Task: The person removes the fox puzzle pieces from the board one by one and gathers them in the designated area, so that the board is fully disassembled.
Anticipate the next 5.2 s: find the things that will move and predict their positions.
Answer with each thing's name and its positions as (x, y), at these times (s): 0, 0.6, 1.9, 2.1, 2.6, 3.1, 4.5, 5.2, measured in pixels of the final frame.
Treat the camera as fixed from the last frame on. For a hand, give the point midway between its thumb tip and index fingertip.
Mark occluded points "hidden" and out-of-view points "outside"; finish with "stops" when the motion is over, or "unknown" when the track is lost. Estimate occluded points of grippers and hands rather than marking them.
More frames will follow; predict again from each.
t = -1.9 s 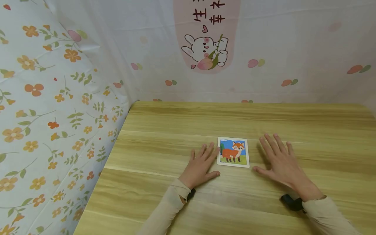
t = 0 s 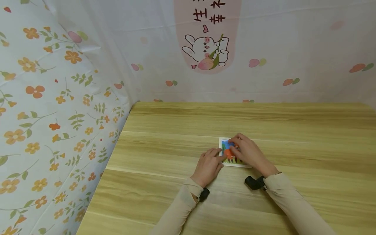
blue sky and treetop puzzle piece: (226, 144) (226, 144) (226, 144) (226, 144) (226, 144) (226, 144) (227, 144) (255, 141)
right hand: (232, 145) (230, 144) (231, 144) (231, 143) (231, 143) (231, 143) (230, 143) (261, 141)

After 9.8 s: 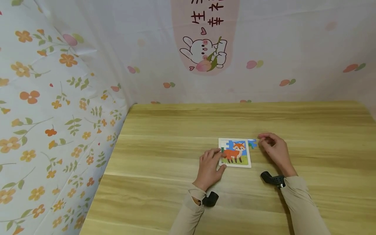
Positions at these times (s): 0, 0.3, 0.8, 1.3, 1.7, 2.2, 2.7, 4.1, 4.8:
sky and fox ear puzzle piece: (234, 144) (234, 144) (234, 144) (232, 145) (233, 144) (233, 144) (233, 144) (236, 142) (264, 141)
right hand: (263, 138) (263, 138) (240, 146) (238, 145) (239, 145) (238, 144) (238, 145) (243, 142) (272, 143)

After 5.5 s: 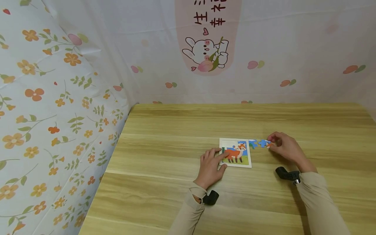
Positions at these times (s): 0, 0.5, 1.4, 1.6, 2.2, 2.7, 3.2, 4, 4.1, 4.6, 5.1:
right hand: (272, 144) (270, 145) (269, 144) (269, 144) (275, 138) (260, 142) (246, 148) (246, 147) stops

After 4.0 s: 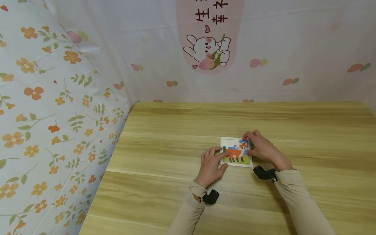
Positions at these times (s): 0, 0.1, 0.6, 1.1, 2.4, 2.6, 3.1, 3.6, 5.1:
fox face puzzle piece: (244, 144) (244, 144) (244, 145) (245, 144) (279, 141) (282, 143) (278, 144) stops
right hand: (247, 147) (247, 147) (247, 146) (248, 145) (284, 142) (286, 144) (283, 144) stops

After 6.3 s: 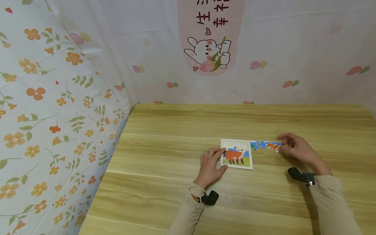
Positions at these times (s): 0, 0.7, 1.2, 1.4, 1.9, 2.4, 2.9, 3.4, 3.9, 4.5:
right hand: (282, 143) (255, 148) (234, 153) (233, 153) (234, 153) (234, 153) (235, 153) (234, 154) (235, 153) (238, 150)

